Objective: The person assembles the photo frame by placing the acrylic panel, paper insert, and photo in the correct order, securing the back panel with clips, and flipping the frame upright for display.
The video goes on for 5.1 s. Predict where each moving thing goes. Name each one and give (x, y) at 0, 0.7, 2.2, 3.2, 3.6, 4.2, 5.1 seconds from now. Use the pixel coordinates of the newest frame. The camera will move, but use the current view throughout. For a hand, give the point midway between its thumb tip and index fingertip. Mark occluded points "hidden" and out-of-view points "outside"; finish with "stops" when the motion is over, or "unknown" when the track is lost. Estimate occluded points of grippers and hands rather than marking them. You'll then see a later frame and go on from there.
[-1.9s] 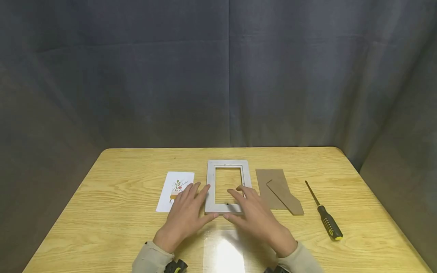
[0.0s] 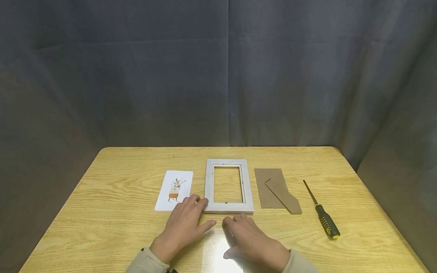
clear acrylic panel: (223, 247) (223, 247) (240, 207) (240, 178) (242, 174) (243, 171) (241, 169)
left hand: (213, 207) (213, 206) (209, 194) (210, 192) (211, 192) (211, 191) (214, 193)
right hand: (224, 236) (224, 235) (241, 181) (249, 165) (255, 163) (262, 159) (258, 161)

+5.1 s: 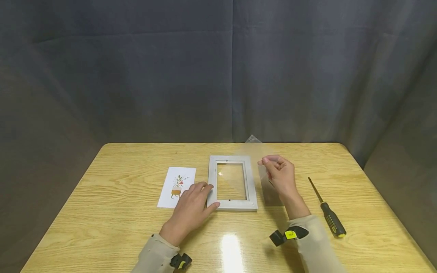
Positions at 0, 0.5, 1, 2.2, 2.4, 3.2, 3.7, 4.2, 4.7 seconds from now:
clear acrylic panel: (244, 167) (243, 167) (242, 168) (239, 171) (239, 172) (233, 173) (232, 175) (231, 177) (232, 180)
right hand: (262, 158) (260, 159) (257, 161) (247, 170) (247, 170) (244, 167) (244, 167) (245, 171) (245, 173)

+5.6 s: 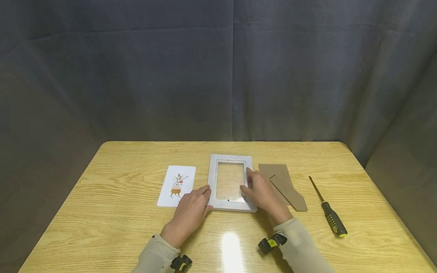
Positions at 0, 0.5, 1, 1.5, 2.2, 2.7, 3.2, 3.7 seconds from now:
left hand: (213, 194) (213, 195) (213, 195) (213, 195) (214, 195) (215, 193) (208, 185) (199, 183)
right hand: (244, 175) (237, 179) (234, 185) (235, 184) (235, 182) (233, 179) (228, 179) (221, 185)

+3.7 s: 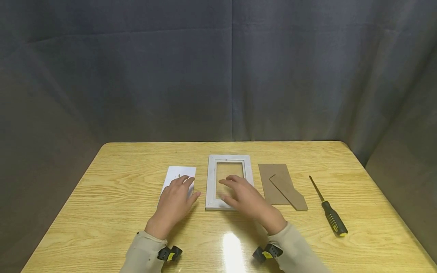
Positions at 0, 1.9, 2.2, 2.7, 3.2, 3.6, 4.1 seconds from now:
white photo card with flower print: (177, 186) (177, 184) (177, 181) (178, 176) (186, 171) (190, 170) (203, 170)
left hand: (199, 183) (187, 185) (185, 181) (181, 176) (180, 169) (182, 168) (192, 167)
right hand: (221, 185) (248, 179) (246, 179) (245, 177) stops

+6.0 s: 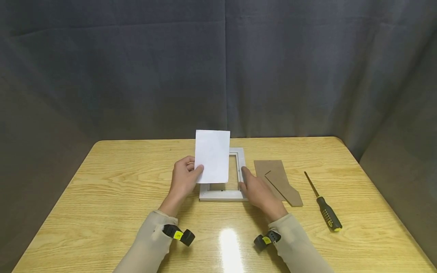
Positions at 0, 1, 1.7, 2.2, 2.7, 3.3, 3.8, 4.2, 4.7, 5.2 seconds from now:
white photo card with flower print: (212, 157) (218, 161) (221, 166) (223, 169) stops
left hand: (204, 162) (209, 164) (212, 168) (215, 168) (215, 163) (218, 166) (224, 170) (222, 169) (218, 178) (216, 178)

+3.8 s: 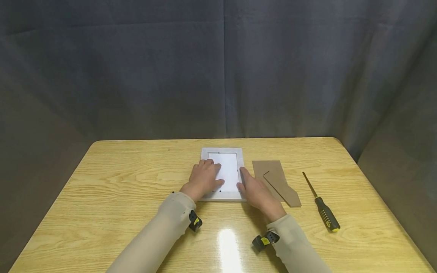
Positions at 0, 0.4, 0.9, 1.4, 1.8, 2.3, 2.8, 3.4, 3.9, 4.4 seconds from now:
left hand: (223, 171) (220, 169) (216, 179) (215, 179) (216, 175) (215, 176) (215, 176) (215, 180) (210, 181) (211, 181)

